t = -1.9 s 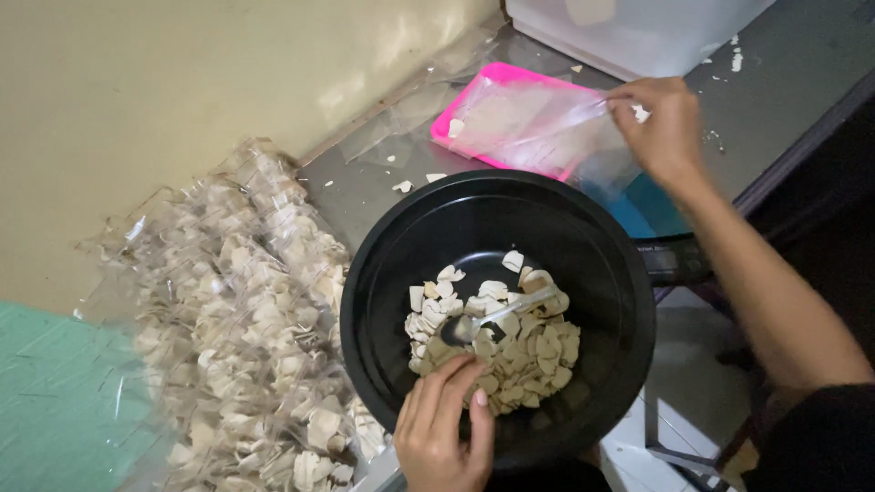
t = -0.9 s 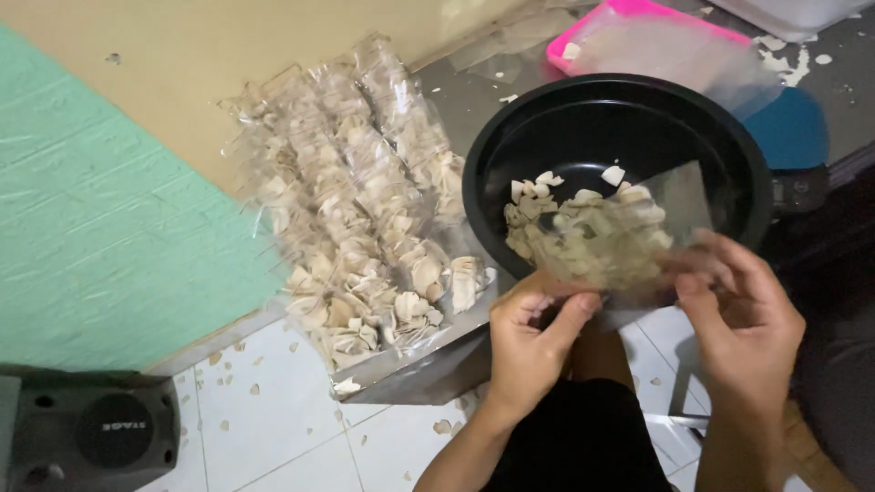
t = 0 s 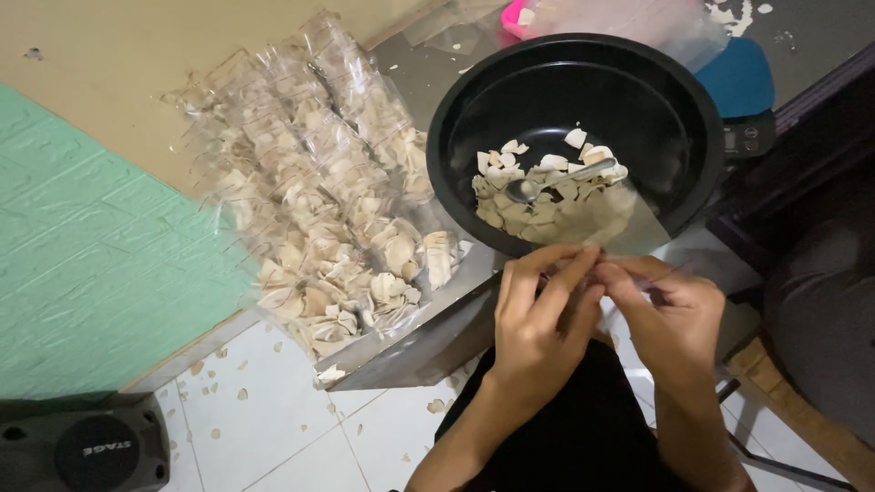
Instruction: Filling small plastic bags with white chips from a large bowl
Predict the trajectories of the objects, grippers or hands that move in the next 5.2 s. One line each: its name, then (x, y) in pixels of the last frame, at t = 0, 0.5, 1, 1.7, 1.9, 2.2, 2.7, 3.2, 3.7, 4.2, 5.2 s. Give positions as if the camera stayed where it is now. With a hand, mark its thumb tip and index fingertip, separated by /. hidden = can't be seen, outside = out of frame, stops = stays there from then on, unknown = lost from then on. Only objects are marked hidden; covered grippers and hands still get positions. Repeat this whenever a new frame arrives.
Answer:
small clear plastic bag: (604, 232) (572, 239) (560, 252) (541, 226) (529, 228) (525, 218) (520, 211) (549, 218) (589, 247) (555, 255) (486, 275)
left hand: (594, 279)/(592, 248) (585, 282)/(560, 250) (515, 262)/(531, 246) (528, 233)/(515, 249) (521, 238)/(513, 244) (509, 237)/(514, 228) (510, 244)/(513, 245) (570, 258)/(552, 230) (614, 303)/(615, 266) (523, 293)/(489, 197) (430, 260)/(427, 188)
right hand: (603, 267)/(598, 266) (590, 283)/(575, 264) (580, 272)/(583, 243) (581, 412)/(529, 384) (563, 357)/(537, 308) (568, 336)/(541, 312) (566, 333)/(538, 271) (583, 321)/(563, 231) (661, 320)/(609, 213) (710, 276)/(596, 214) (644, 288)/(538, 288)

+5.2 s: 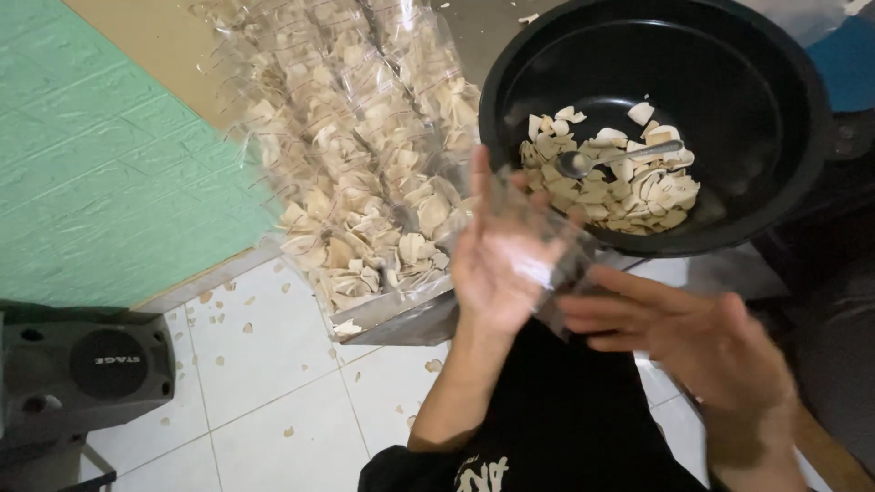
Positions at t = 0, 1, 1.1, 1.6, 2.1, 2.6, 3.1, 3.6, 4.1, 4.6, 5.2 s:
small clear plastic bag: (536, 253) (480, 246) (486, 244) (517, 227) (561, 149) (553, 143) (554, 140) (557, 136) stops
metal spoon: (610, 157) (597, 131) (624, 124) (638, 129) (654, 135) (673, 143) (675, 131) (609, 125) (597, 139) (673, 136) hidden
left hand: (479, 229)/(483, 148) (395, 209)/(415, 156) (400, 207)/(421, 155) (435, 180)/(454, 123) (503, 99)/(519, 57) (504, 93)/(507, 61) (508, 96)/(502, 73) (504, 105)/(507, 83) (497, 101)/(508, 78) stops
right hand: (729, 296)/(593, 276) (636, 122)/(643, 137) (655, 131)/(646, 124) (672, 168)/(667, 163) (643, 181)/(693, 169) (671, 148)/(715, 157) (675, 124)/(760, 152) (592, 96)/(658, 107) (628, 127)/(680, 116) (724, 123)/(715, 131) (634, 179)/(631, 179)

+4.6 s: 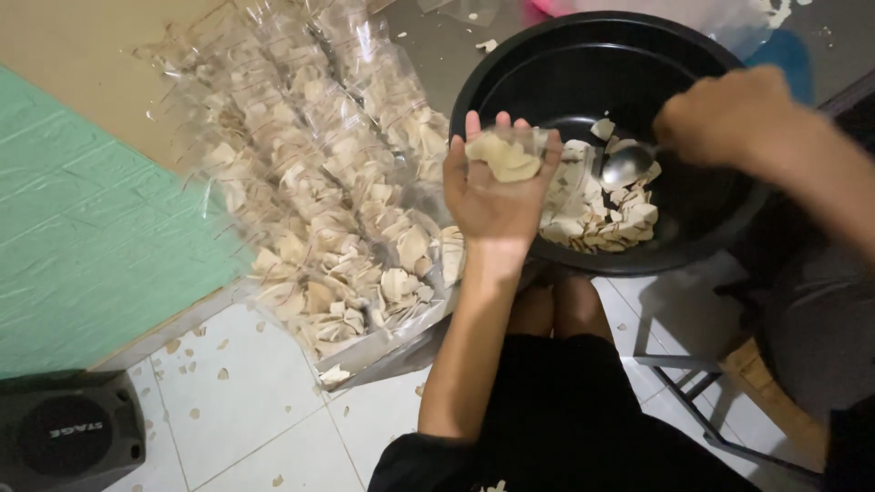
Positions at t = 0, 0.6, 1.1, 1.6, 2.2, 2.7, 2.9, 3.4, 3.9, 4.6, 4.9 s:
metal spoon: (637, 159) hidden hidden (627, 183) (683, 145) (590, 160) (586, 155) (593, 163) (573, 171) (659, 102) (632, 181)
right hand: (682, 142)/(674, 148) (603, 198)/(600, 197) (607, 206)/(612, 216) (644, 177)/(632, 191) (719, 136)/(691, 146) (615, 150)/(614, 162) (617, 139)/(626, 161) (619, 158)/(639, 186) (599, 167)/(614, 179) (697, 87)/(717, 101) (662, 151)/(656, 153)

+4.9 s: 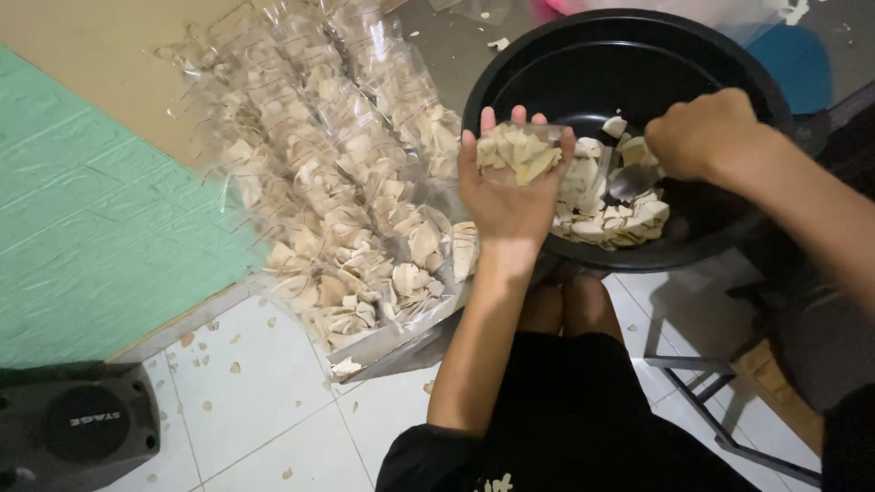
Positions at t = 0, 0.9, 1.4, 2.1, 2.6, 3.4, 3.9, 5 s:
metal spoon: (645, 176) (600, 209) (663, 182) (614, 145) (588, 115) (638, 145) (615, 181) (675, 52)
left hand: (469, 136)/(487, 107) (465, 134)/(486, 111) (462, 137)/(481, 108) (472, 138)/(494, 121) (468, 139)/(497, 115) (467, 142)/(488, 119) (469, 139)/(491, 115) (472, 138)/(497, 126)
right hand: (676, 146)/(669, 148) (623, 202)/(626, 222) (700, 174)/(680, 187) (644, 130)/(639, 149) (651, 101)/(624, 97) (673, 141)/(658, 144) (659, 173)/(664, 196) (699, 78)/(685, 86)

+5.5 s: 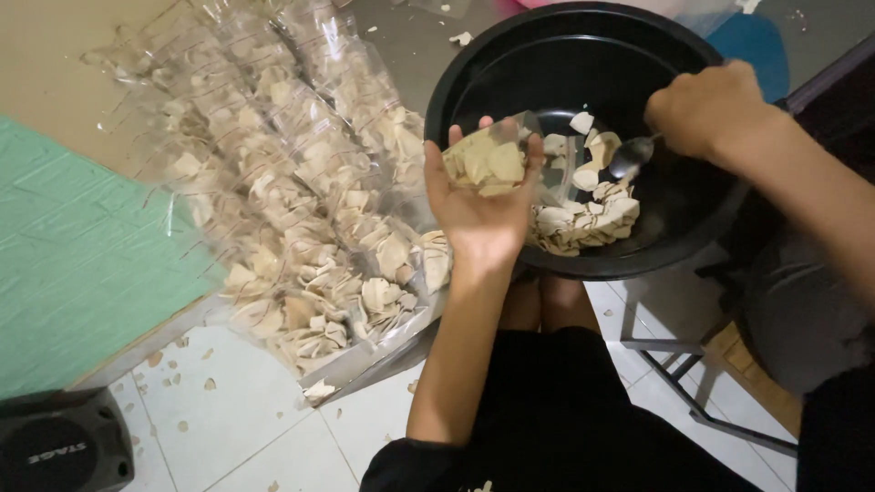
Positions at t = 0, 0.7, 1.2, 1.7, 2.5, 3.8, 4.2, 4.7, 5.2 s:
small clear plastic bag: (503, 159) (501, 159) (496, 159) (509, 159) (499, 146) (485, 194) (488, 191) (547, 104) (533, 96)
metal spoon: (640, 149) (619, 215) (645, 174) (575, 137) (568, 199) (568, 199) (584, 184) (573, 192) (625, 119)
left hand: (432, 146)/(456, 132) (432, 144)/(456, 126) (429, 148)/(453, 131) (441, 146)/(457, 141) (429, 161)/(480, 115) (452, 223)/(454, 205) (432, 210)/(449, 192) (499, 124)/(501, 103) (487, 117)/(486, 93)
right hand: (681, 123)/(666, 132) (651, 195)/(635, 214) (688, 157)/(667, 170) (612, 111)/(617, 126) (620, 122)/(591, 165) (581, 136)/(560, 123) (588, 171)/(590, 159) (592, 163)/(612, 164) (663, 105)/(654, 115)

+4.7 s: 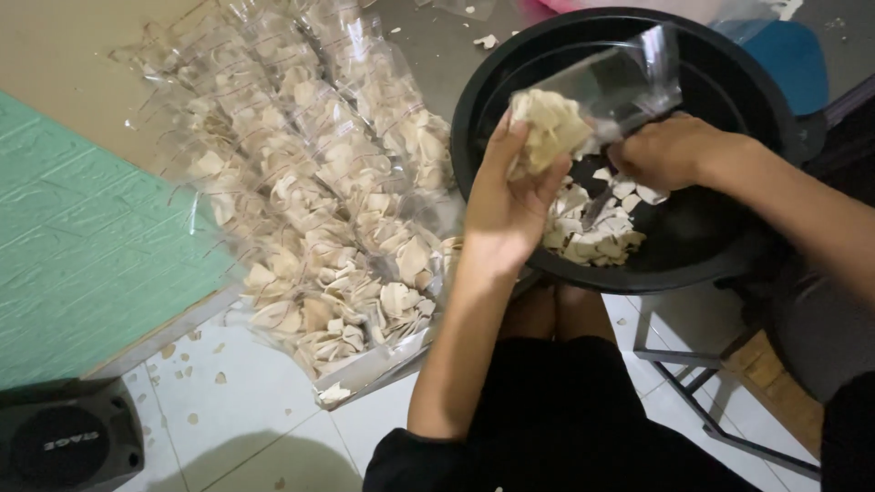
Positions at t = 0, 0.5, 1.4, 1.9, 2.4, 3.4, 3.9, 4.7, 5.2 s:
small clear plastic bag: (581, 112) (566, 103) (560, 102) (561, 108) (561, 92) (548, 216) (430, 132) (389, 97) (427, 145)
metal spoon: (602, 202) (658, 129) (639, 193) (740, 65) outside (598, 127) (553, 186) stops
left hand: (530, 131)/(532, 109) (516, 124)/(516, 98) (518, 125)/(507, 98) (500, 117)/(525, 104) (497, 116)/(519, 100) (569, 251)/(533, 200) (581, 272)/(567, 241) (521, 266)/(501, 221) (506, 266)/(494, 215)
right hand: (619, 171)/(640, 173) (697, 114)/(686, 123) (661, 177)/(648, 199) (792, 42)/(759, 48) outside (595, 206)/(580, 189) (461, 91)/(428, 83) (403, 51)/(389, 71) (450, 122)/(449, 136)

